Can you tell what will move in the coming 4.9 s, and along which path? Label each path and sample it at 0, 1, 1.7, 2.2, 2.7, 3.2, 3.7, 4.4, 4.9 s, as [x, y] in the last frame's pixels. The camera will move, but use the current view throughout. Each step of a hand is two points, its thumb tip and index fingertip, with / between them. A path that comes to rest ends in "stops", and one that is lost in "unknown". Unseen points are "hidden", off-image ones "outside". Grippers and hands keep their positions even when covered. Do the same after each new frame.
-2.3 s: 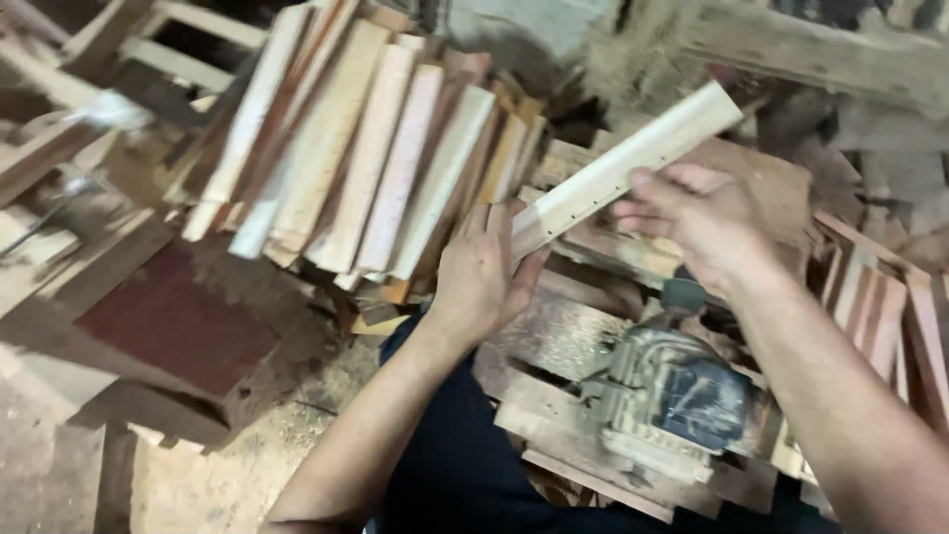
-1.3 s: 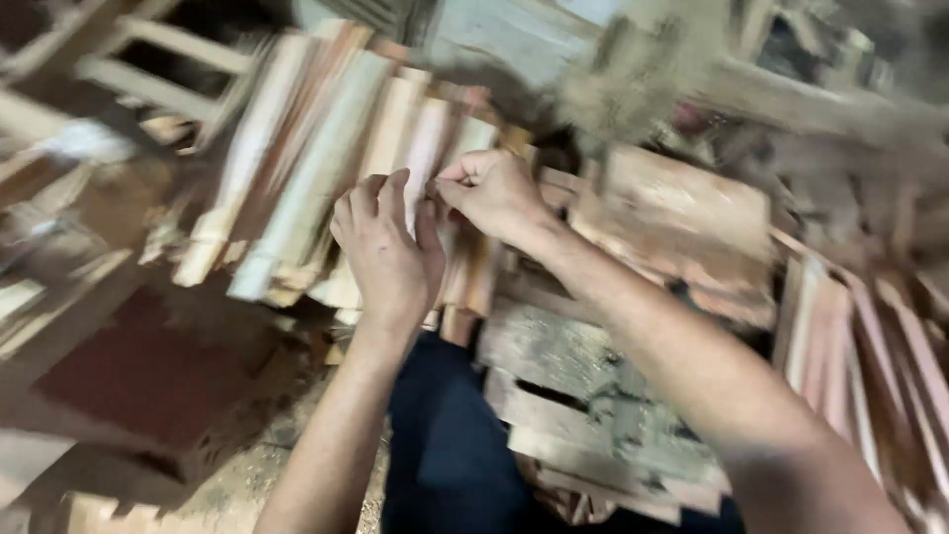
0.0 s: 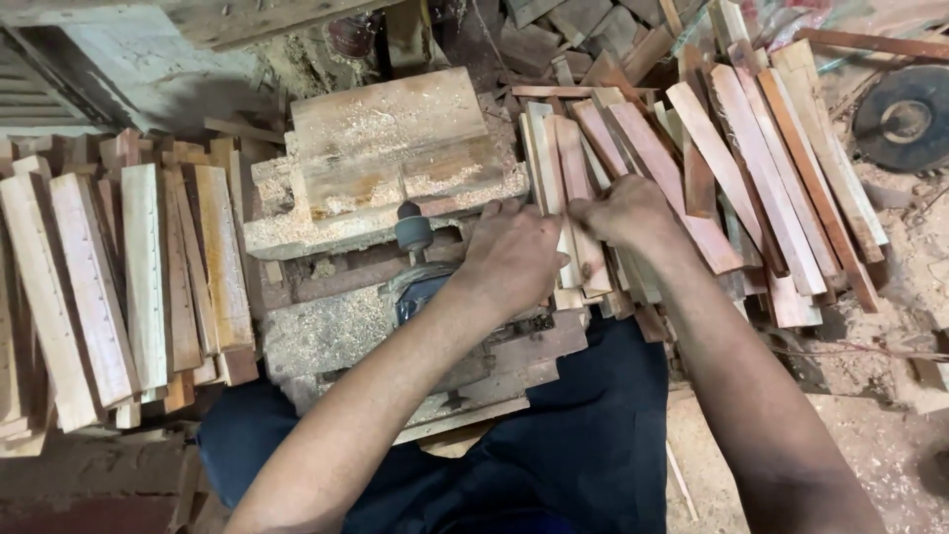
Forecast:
pink wooden slat with dark knot: [580, 205] [376, 141] [393, 148] [397, 150] [393, 153] [396, 156] [392, 159] [374, 151] [370, 154]
left hand: [560, 268]/[546, 249] [331, 175]/[337, 160] [353, 175]/[354, 163] [373, 183]/[357, 163] [370, 177]/[361, 161] [380, 199]/[362, 166] [379, 200]/[361, 167] [377, 167]/[362, 153] [368, 171]/[352, 164]
right hand: [578, 214]/[599, 236] [417, 155]/[420, 136] [435, 157]/[446, 141] [439, 158]/[453, 142] [439, 160]/[457, 144] [442, 160]/[458, 147] [442, 162]/[459, 148] [428, 156]/[436, 139] [423, 156]/[435, 137]

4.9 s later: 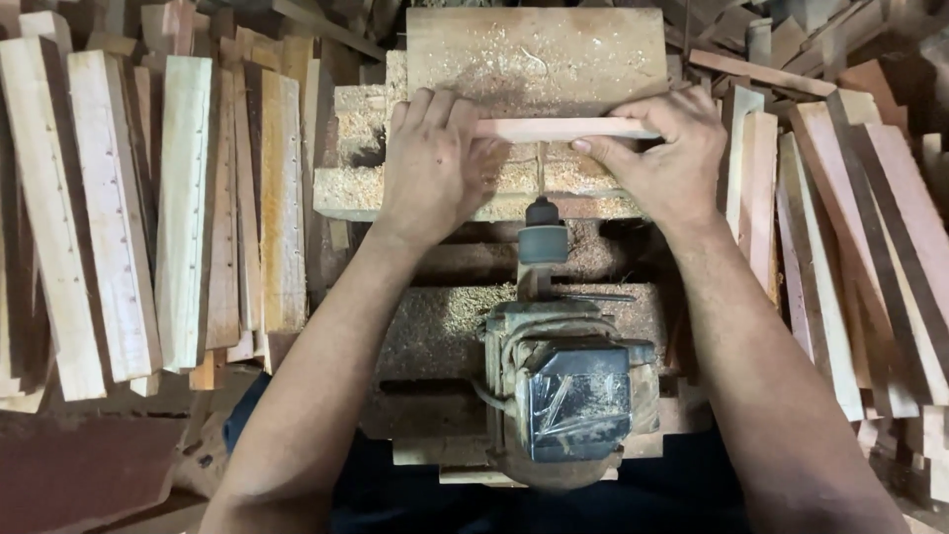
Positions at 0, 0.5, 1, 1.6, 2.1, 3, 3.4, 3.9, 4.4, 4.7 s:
pink wooden slat with dark knot: [534, 129] [531, 136] [534, 124] [527, 129] [525, 136] [500, 131] [499, 135] [476, 128] [472, 132] [471, 134]
left hand: [500, 138]/[478, 123] [505, 183]/[483, 117] [518, 126]/[500, 114] [510, 156]/[487, 117] [511, 146]/[494, 119] [505, 139]/[494, 116] [517, 164]/[495, 118] [510, 136]/[496, 117] stops
right hand: [579, 133]/[610, 113] [573, 142]/[609, 122] [577, 139]/[600, 110] [576, 141]/[600, 116] [574, 145]/[598, 125] [573, 144]/[595, 118] [575, 145]/[593, 122] [568, 144]/[580, 120] stops

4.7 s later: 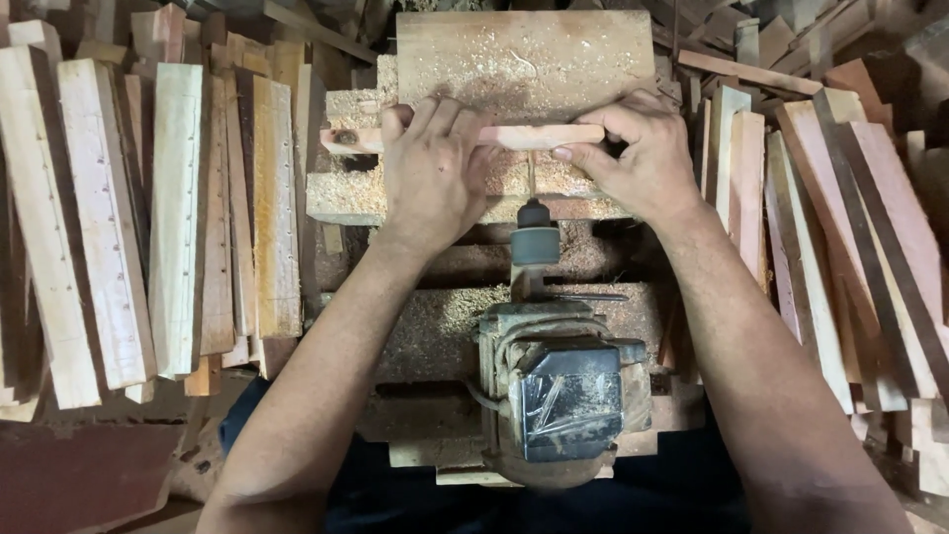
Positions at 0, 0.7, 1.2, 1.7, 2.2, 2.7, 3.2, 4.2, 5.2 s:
pink wooden slat with dark knot: [463, 138] [438, 130] [436, 131] [438, 133] [436, 135] [435, 135] [434, 138] stops
left hand: [502, 142]/[484, 126] [496, 143]/[500, 100] [494, 142]/[486, 116] [500, 141]/[491, 117] [500, 154]/[486, 123] [491, 138]/[481, 133] [488, 140]/[479, 134] [489, 144]/[486, 134] [512, 179]/[487, 138]
right hand: [557, 149]/[567, 128] [556, 143]/[556, 118] [579, 156]/[568, 95] [559, 146]/[557, 116] [560, 150]/[560, 122] [557, 148]/[559, 118] [558, 150]/[556, 119] [559, 153]/[562, 124] [558, 159]/[563, 129]

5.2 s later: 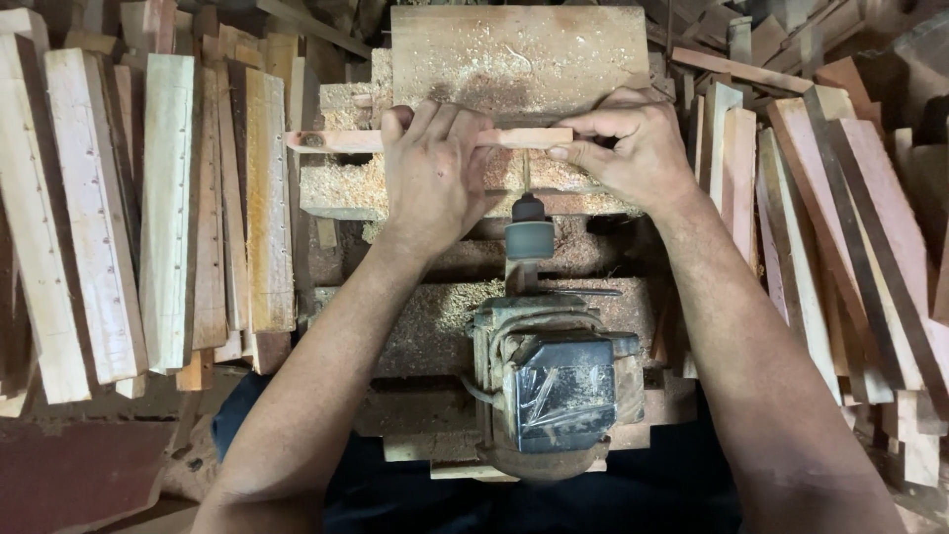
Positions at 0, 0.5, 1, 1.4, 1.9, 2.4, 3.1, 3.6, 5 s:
pink wooden slat with dark knot: [430, 139] [429, 141] [430, 141] [424, 136] [78, 164] [9, 227] stops
plain pink wooden slat: [738, 196] [738, 196] [738, 196] [738, 196] [738, 196] [738, 196] [725, 222] [734, 212] [552, 117]
left hand: [507, 174]/[482, 132] [508, 180]/[484, 130] [493, 150]/[486, 142] [419, 168]/[387, 125] [132, 260]/[61, 244] [96, 245]/[10, 224] [720, 304]/[721, 258] [755, 355]/[753, 304] [491, 140]/[484, 114]
right hand: [553, 154]/[558, 124] [554, 155]/[558, 124] [548, 155]/[558, 130] [540, 99]/[546, 75] [75, 190]/[116, 179] [74, 199]/[84, 195] [736, 288]/[744, 271] [770, 256]/[764, 279] [563, 134]/[598, 108]

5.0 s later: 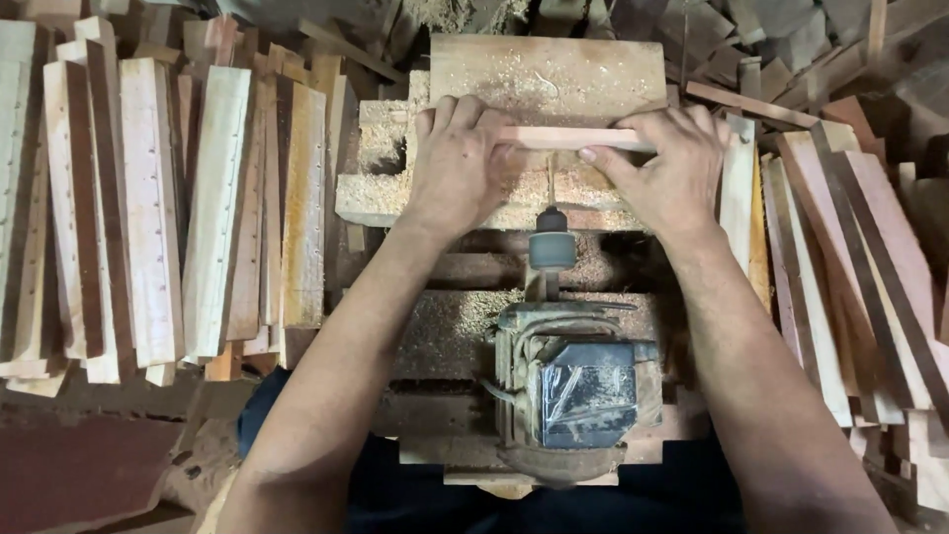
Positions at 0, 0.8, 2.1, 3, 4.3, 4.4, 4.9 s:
plain pink wooden slat: [571, 138] [576, 143] [565, 155] [551, 134] [547, 148] [545, 140] [534, 145]
left hand: [517, 154]/[511, 129] [524, 157]/[516, 131] [522, 159]/[517, 142] [505, 152]/[489, 124] [520, 154]/[505, 138] [520, 156]/[510, 131] [513, 145]/[494, 140]
right hand: [585, 151]/[618, 128] [585, 151]/[617, 127] [583, 161]/[626, 148] [594, 144]/[625, 120] [595, 153]/[627, 139] [596, 157]/[622, 136] [586, 154]/[613, 133]

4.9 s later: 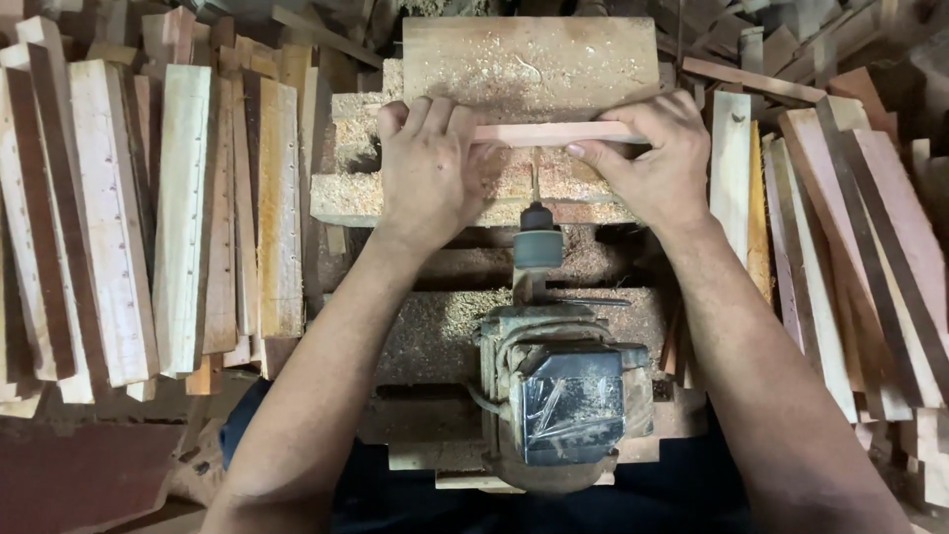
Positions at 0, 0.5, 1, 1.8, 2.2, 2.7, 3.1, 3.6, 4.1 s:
plain pink wooden slat: [519, 133] [515, 140] [509, 132] [502, 139] [502, 142] [477, 133] [477, 137] [478, 140] [454, 132]
left hand: [492, 139]/[471, 133] [497, 160]/[472, 129] [477, 144]/[459, 133] [491, 142]/[483, 128] [490, 144]/[489, 128] [495, 133]/[491, 118] [487, 142]/[477, 132] [489, 150]/[481, 134] [521, 144]/[494, 118]
right hand: [570, 145]/[598, 121] [569, 149]/[598, 129] [577, 146]/[594, 113] [559, 151]/[580, 129] [562, 153]/[580, 131] [565, 146]/[579, 121] [562, 147]/[581, 127] [565, 150]/[584, 133] [563, 147]/[567, 111]

